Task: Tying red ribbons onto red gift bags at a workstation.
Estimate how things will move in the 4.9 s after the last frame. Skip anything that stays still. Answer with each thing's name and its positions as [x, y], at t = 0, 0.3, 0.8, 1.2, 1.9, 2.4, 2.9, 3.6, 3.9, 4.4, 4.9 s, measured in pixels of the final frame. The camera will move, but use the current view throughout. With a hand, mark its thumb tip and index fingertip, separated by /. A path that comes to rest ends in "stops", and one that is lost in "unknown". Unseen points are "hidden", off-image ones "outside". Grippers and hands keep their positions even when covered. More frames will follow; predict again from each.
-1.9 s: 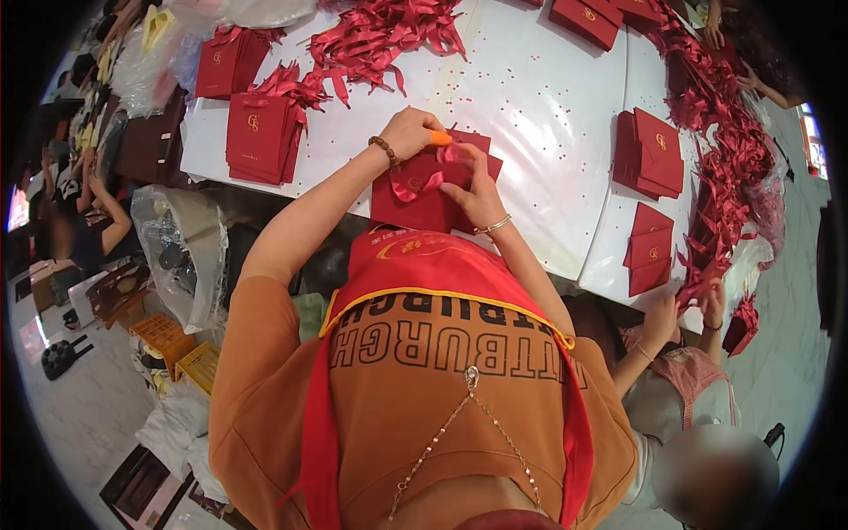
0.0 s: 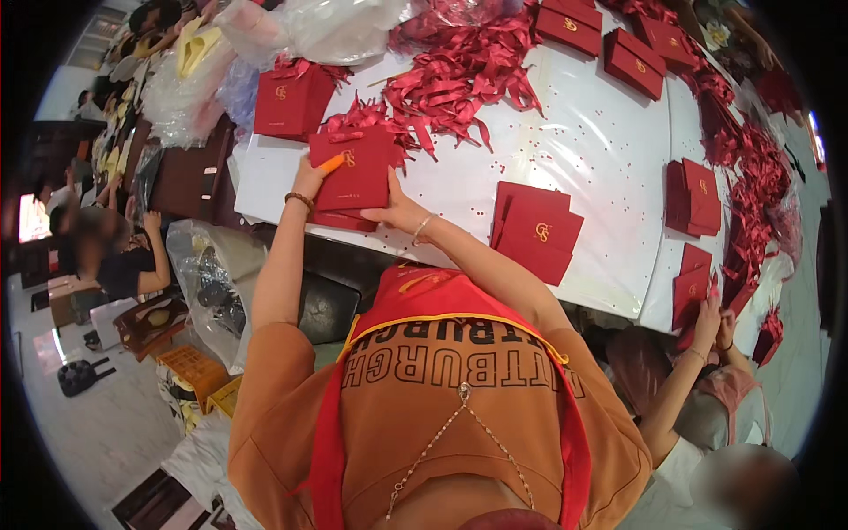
red gift bag with gold logo: [541, 240] [541, 240] [528, 234] [531, 223] [519, 217] [524, 219] [519, 232] [528, 247] [528, 247] [528, 247] [515, 243]
stack of flat red gift bags: [531, 223] [531, 223] [525, 224] [523, 222] [518, 218] [525, 220] [524, 227] [558, 236] stops
red satin ribbon: hidden hidden hidden hidden hidden hidden hidden [516, 182] [500, 199] [485, 211] [422, 224]
heap of red ribbons: [450, 82] [450, 82] [456, 71] [489, 67] [494, 83] stops
left hand: [340, 160]/[320, 148] [327, 144]/[305, 135] [460, 125]/[450, 97] [469, 75]/[451, 54] [452, 150]/[445, 128] [466, 54]/[465, 42] [453, 11]/outside [471, 214]/[482, 212] [467, 187]/[471, 178] [515, 195]/[509, 200] [432, 168]/[444, 163]
right hand: [362, 212]/[389, 155] [413, 206]/[418, 170] [524, 256]/[536, 209] [521, 250]/[534, 194] [512, 245]/[534, 186] [517, 236]/[533, 184] [518, 228]/[528, 200] [533, 142]/[507, 137] [551, 153]/[530, 157] [485, 199]/[471, 203] [513, 222]/[518, 199]

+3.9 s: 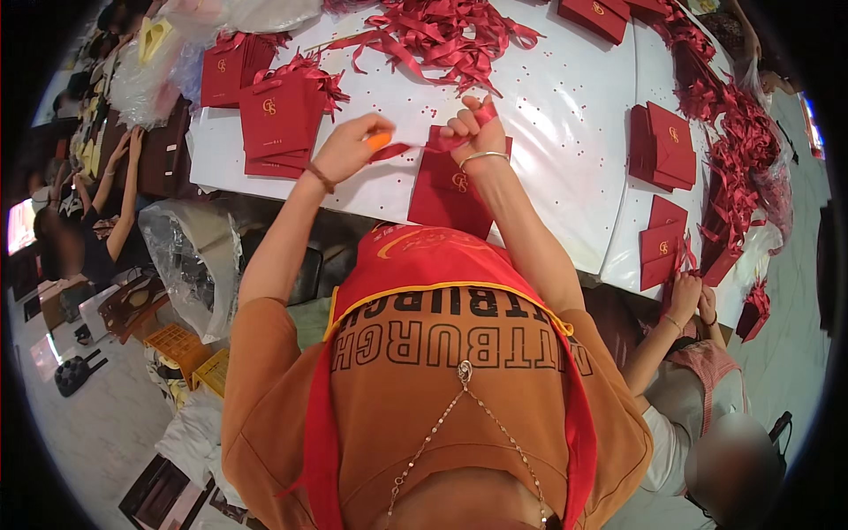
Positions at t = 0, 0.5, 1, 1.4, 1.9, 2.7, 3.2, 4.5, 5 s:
red satin ribbon: [431, 144] [414, 157] [344, 173] [366, 177] [367, 187] [377, 186] [381, 186] stops
left hand: [391, 133]/[397, 124] [443, 139]/[440, 145] [352, 116]/[368, 110] [433, 168]/[432, 160] stops
right hand: [490, 97]/[465, 101] [414, 145]/[402, 150] [453, 171]/[458, 147] [448, 176]/[452, 154] [448, 169]/[450, 152] stops

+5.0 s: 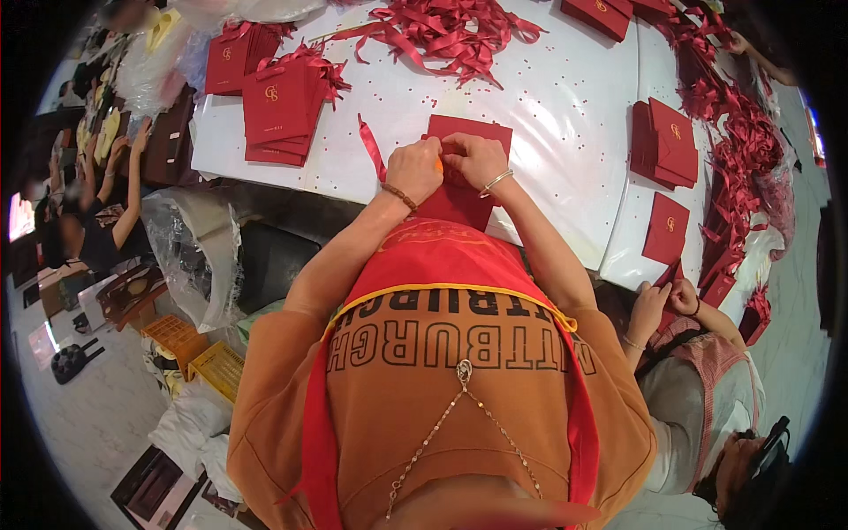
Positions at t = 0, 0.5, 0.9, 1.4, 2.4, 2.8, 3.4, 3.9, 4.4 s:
red satin ribbon: [382, 172] [373, 149] [393, 176] [413, 180] [430, 184] [452, 166] [453, 155] stops
left hand: [436, 154]/[436, 151] [435, 152]/[430, 139] [437, 152]/[427, 152] [383, 98]/[373, 107] [451, 138]/[448, 134] [483, 158]/[481, 152] [482, 173]/[481, 165] [482, 173]/[484, 168] [485, 174]/[489, 166]
right hand: [447, 157]/[446, 143] [451, 162]/[453, 149] [450, 169]/[451, 160] [456, 162]/[464, 148] [497, 174]/[499, 155] [491, 169]/[496, 156] stops

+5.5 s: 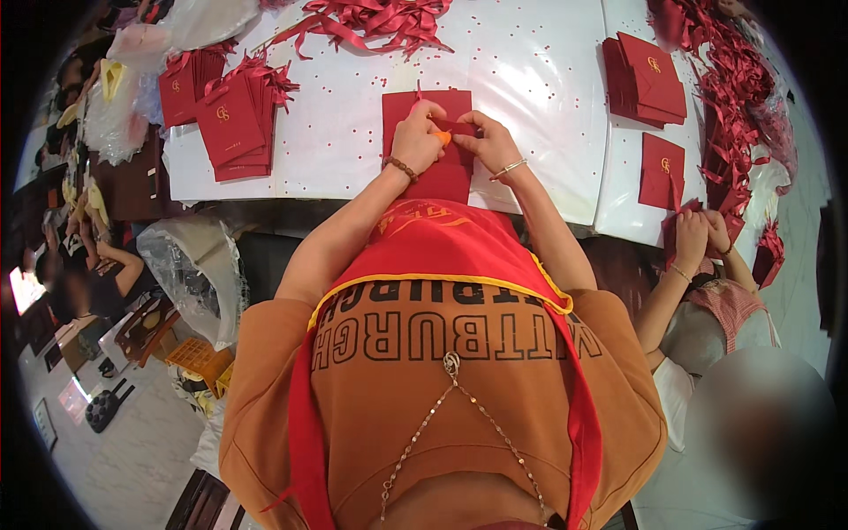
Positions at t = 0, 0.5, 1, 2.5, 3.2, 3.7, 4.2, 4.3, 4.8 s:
red gift bag with gold logo: [435, 163] [430, 165] [428, 168] [403, 155] [404, 147] [396, 151] [412, 151] [416, 158] [419, 163]
red satin ribbon: [419, 132] [412, 123] [429, 157] [425, 124] [384, 92] [380, 90] [379, 88] [386, 91] [389, 95]
red satin ribbon: hidden hidden hidden hidden hidden [330, 54] [321, 91] [323, 95] [339, 106]
left hand: [446, 135]/[445, 123] [443, 137]/[445, 127] [446, 119]/[431, 117] [379, 36]/[404, 48] [377, 120]/[373, 108] [352, 80]/[349, 75] [344, 136]/[340, 134] [355, 132]/[354, 130] [383, 132]/[386, 124]
right hand: [456, 139]/[459, 125] [457, 139]/[459, 128] [458, 144]/[458, 134] [450, 143]/[455, 129] [469, 104]/[469, 101] [392, 141]/[390, 113] [387, 125]/[389, 105] [394, 129]/[397, 111] [401, 132]/[400, 119]

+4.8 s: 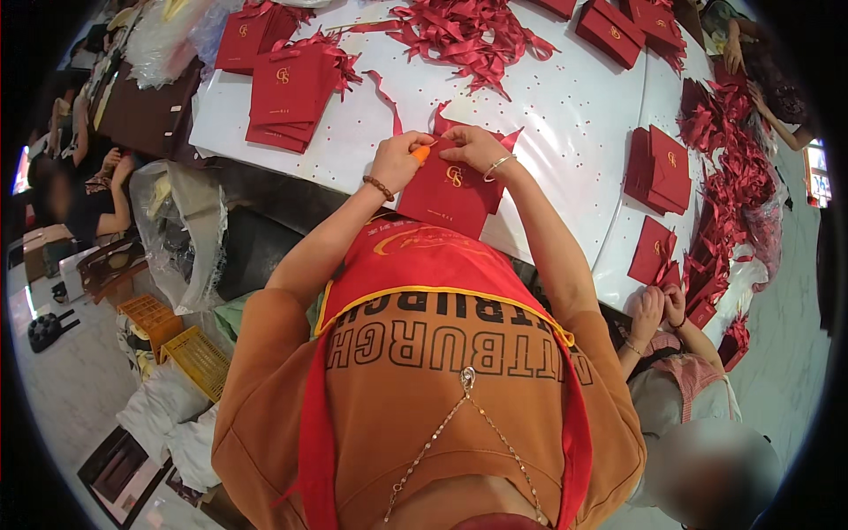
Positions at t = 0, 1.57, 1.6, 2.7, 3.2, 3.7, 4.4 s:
red satin ribbon: [440, 119] [440, 120] [440, 120] [437, 118] [440, 127] [450, 133] [464, 124]
red satin ribbon: [394, 113] [400, 126] [400, 126] [398, 124] [395, 115] [413, 181] [411, 171]
left hand: [426, 151]/[430, 144] [433, 151]/[435, 149] [433, 152]/[435, 150] [433, 153]/[440, 139] [428, 144]/[424, 133] [438, 152]/[429, 151] [422, 88]/[416, 95]
right hand: [441, 156]/[442, 144] [442, 157]/[442, 140] [442, 157]/[441, 140] [445, 158]/[442, 140] [446, 161]/[452, 148] [447, 166]/[454, 159] [450, 163]/[457, 154]

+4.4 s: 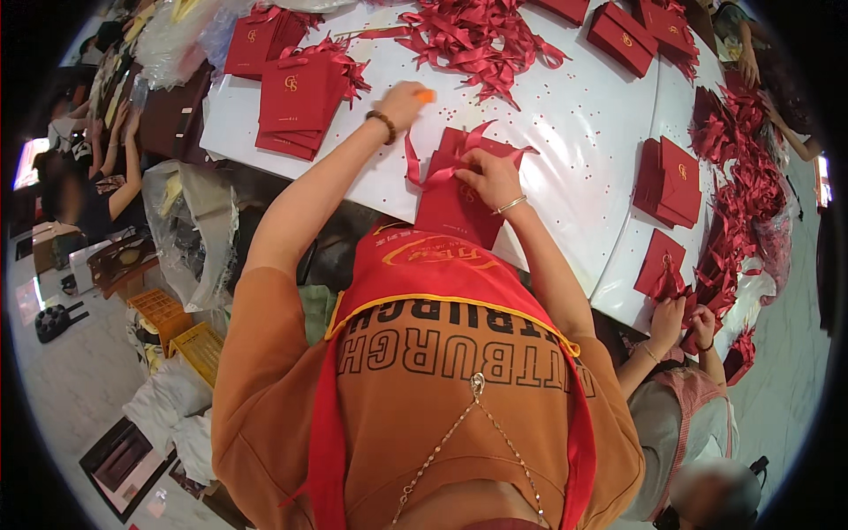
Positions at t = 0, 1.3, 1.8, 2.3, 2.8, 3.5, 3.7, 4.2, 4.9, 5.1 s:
red satin ribbon: [473, 134] [471, 138] [468, 137] [466, 137] [462, 133] [464, 136] [465, 135] [459, 140] stops
red satin ribbon: [420, 180] [434, 174] [442, 175] [443, 176] [454, 171] [472, 169] stops
left hand: [431, 97]/[426, 103] [460, 144]/[459, 143] [474, 175]/[477, 170] [476, 179]/[480, 176] [467, 174]/[473, 160] [478, 178]/[480, 169] [476, 178]/[481, 168] [474, 181]/[481, 170] [475, 186]/[481, 176] [470, 181]/[475, 166]
right hand: [459, 174]/[466, 164] [486, 183]/[494, 169] [488, 186]/[493, 172] [487, 187]/[492, 171] [479, 182]/[486, 166] [485, 190]/[494, 174] [485, 188]/[493, 172] [486, 188]/[492, 177] stops

